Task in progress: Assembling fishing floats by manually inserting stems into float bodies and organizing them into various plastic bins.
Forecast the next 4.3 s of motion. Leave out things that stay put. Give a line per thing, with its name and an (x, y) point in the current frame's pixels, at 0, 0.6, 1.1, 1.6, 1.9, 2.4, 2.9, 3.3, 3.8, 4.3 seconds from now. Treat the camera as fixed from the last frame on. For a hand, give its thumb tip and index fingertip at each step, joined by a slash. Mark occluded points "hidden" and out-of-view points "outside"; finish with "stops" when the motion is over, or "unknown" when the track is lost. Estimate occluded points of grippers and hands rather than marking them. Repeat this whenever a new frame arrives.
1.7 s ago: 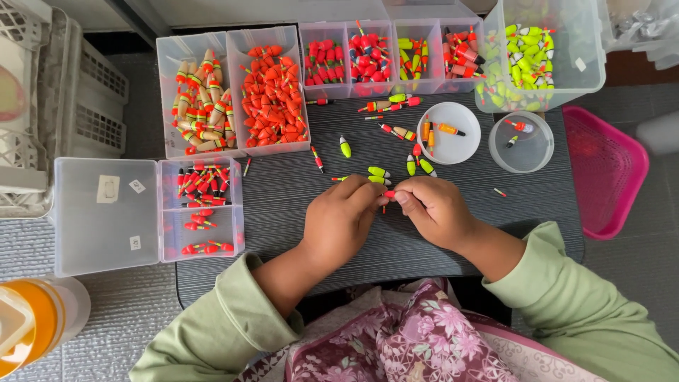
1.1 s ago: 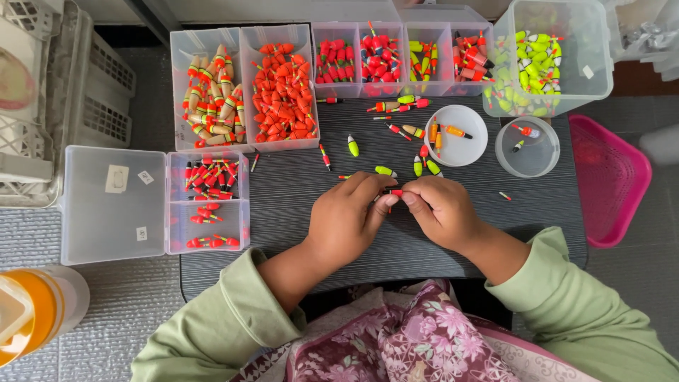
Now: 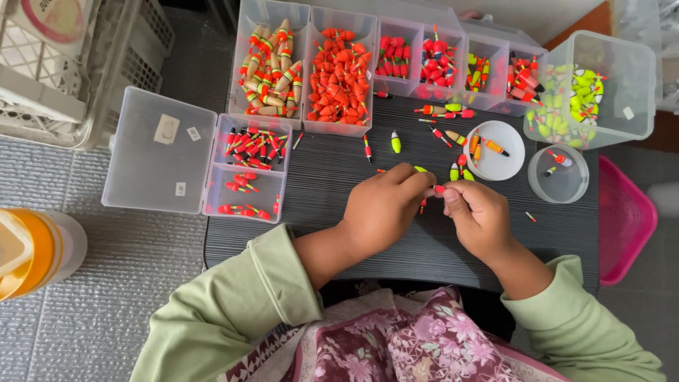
red and black float: (438, 190) (357, 140) hidden hidden hidden hidden hidden hidden hidden hidden
red and black float: (367, 150) (367, 150) (365, 144) (437, 166) (430, 178) stops
left hand: (427, 193)/(431, 181) (408, 175)/(403, 167) (439, 264)/(439, 259) (432, 197)/(431, 201) (424, 175)/(415, 177) (428, 179)/(427, 180) stops
right hand: (451, 188)/(441, 196) (367, 139)/(367, 138) (363, 158)/(375, 153) (437, 172)/(438, 165) (439, 181)/(433, 175) (438, 179)/(439, 177) (443, 175)/(438, 175) (441, 177)/(437, 172) (434, 180)/(434, 175) (440, 178)/(437, 188)

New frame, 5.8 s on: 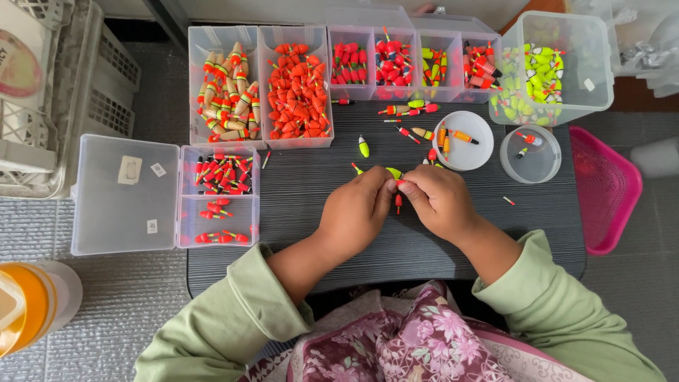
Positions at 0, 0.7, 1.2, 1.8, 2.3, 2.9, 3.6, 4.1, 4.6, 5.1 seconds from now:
red and black float: (400, 183) (401, 187) (411, 183) (414, 191) (242, 187) hidden hidden hidden hidden hidden
red float with striped stem: (405, 132) (405, 132) (405, 132) (405, 132) (405, 131) (403, 191) (407, 200) (407, 206) (410, 219) (424, 244)
left hand: (391, 183)/(391, 186) (395, 186)/(397, 191) (401, 184)/(403, 192) (407, 192)/(406, 195) (255, 179)/(236, 176) (403, 192)/(405, 207) (407, 203)/(407, 195) (411, 204)/(411, 201) (416, 218)/(412, 212) (433, 249)/(424, 235)
right hand: (404, 180)/(405, 186) (407, 181)/(406, 186) (415, 184)/(414, 178) (419, 189)/(420, 197) (421, 144)/(422, 136) (418, 200)/(415, 194) (425, 194)/(421, 208) (424, 202)/(419, 210) (428, 217)/(425, 220) (437, 243)/(428, 242)

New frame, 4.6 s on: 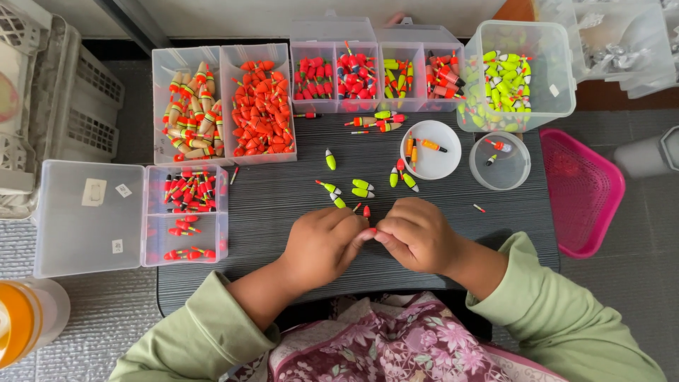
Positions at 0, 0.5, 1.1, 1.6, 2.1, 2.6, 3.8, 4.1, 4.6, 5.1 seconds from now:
red float with striped stem: (371, 231) (382, 257) (256, 179) hidden hidden hidden hidden hidden hidden hidden
small orange-red float: (367, 211) (367, 211) (367, 211) (363, 215) (374, 219) (374, 231) stops
left hand: (369, 233)/(368, 226) (380, 265)/(375, 250) (244, 196)/(244, 192) (337, 239)/(333, 223) (359, 234)/(361, 231) (362, 238)/(360, 243) (362, 232)/(360, 246) (363, 233)/(357, 249) (362, 238)/(356, 252) (359, 241)/(360, 249)
right hand: (378, 233)/(379, 234) (385, 259)/(381, 256) (379, 205)/(377, 199) (361, 224)/(360, 214) (370, 227)/(372, 221) (369, 233)/(371, 226) (371, 235)/(368, 219) (369, 239)/(367, 221) (372, 242)/(368, 231) (369, 244)/(371, 233)

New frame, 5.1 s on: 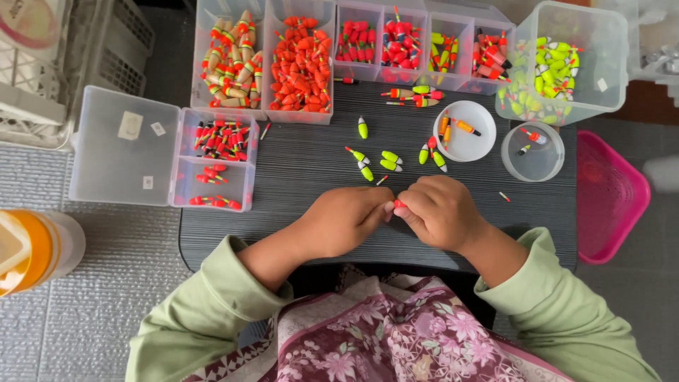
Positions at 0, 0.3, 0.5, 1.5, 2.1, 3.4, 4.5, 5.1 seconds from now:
small orange-red float: (399, 205) (397, 212) (320, 190) (218, 165) stops
neon yellow float with stem: (359, 156) (359, 156) (359, 156) hidden (410, 176) stops
left hand: (388, 206)/(387, 215) (370, 218)/(380, 215) (306, 210)/(309, 206) (379, 167)/(381, 163) (396, 179)/(399, 172) (395, 176)/(393, 171) (396, 175)/(391, 174) (397, 172)/(387, 173)
right hand: (397, 211)/(399, 202) (397, 213)/(405, 225) (403, 205)/(401, 212) (409, 180)/(411, 160) (413, 175)/(414, 170) (410, 178)/(408, 169) (403, 183)/(405, 174) (400, 182)/(405, 168)

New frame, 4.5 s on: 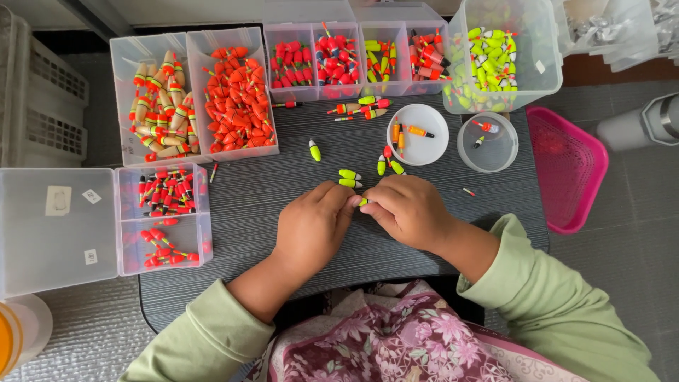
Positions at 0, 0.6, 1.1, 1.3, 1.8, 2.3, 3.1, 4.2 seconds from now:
neon yellow float with stem: (363, 202) (364, 202) (360, 202) (361, 202) (516, 45) hidden hidden hidden
red float with dark tip: (387, 152) (387, 152) (387, 152) (387, 152) (387, 152) (376, 167) (364, 190) (366, 192)
left hand: (355, 200)/(350, 198) (354, 197)/(346, 199) (355, 196)/(343, 205) (359, 199)/(353, 195) (350, 189)/(342, 162) (351, 191)/(346, 164) (352, 192)/(351, 190) (354, 195)/(354, 195)
right hand: (363, 206)/(365, 195) (361, 206)/(362, 191) (360, 207)/(361, 195) (365, 201)/(363, 199) (422, 148)/(416, 118) (373, 172)/(376, 162) (363, 193)/(363, 185) (360, 203)/(359, 180)

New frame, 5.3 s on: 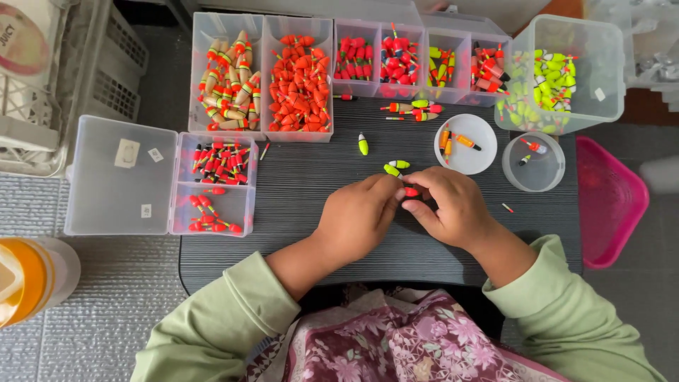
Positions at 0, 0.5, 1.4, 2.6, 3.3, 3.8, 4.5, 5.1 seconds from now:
red float with dark tip: (411, 192) (351, 191) hidden hidden hidden hidden hidden hidden
tan float with orange band: (425, 117) (425, 117) (388, 204) (389, 224) stops
left hand: (396, 195)/(397, 191) (337, 201)/(333, 201) (381, 227)/(382, 219) (392, 228)/(393, 237) (386, 225)/(390, 234) (390, 228)/(390, 237) (383, 226)/(386, 239) (380, 224)/(383, 237)
right hand: (403, 201)/(406, 177) (425, 153)/(426, 143) (396, 224)/(392, 214) (410, 234)/(408, 229) (405, 233)/(407, 225) (409, 232)/(409, 231) (406, 234)/(406, 228) (398, 240)/(405, 222)

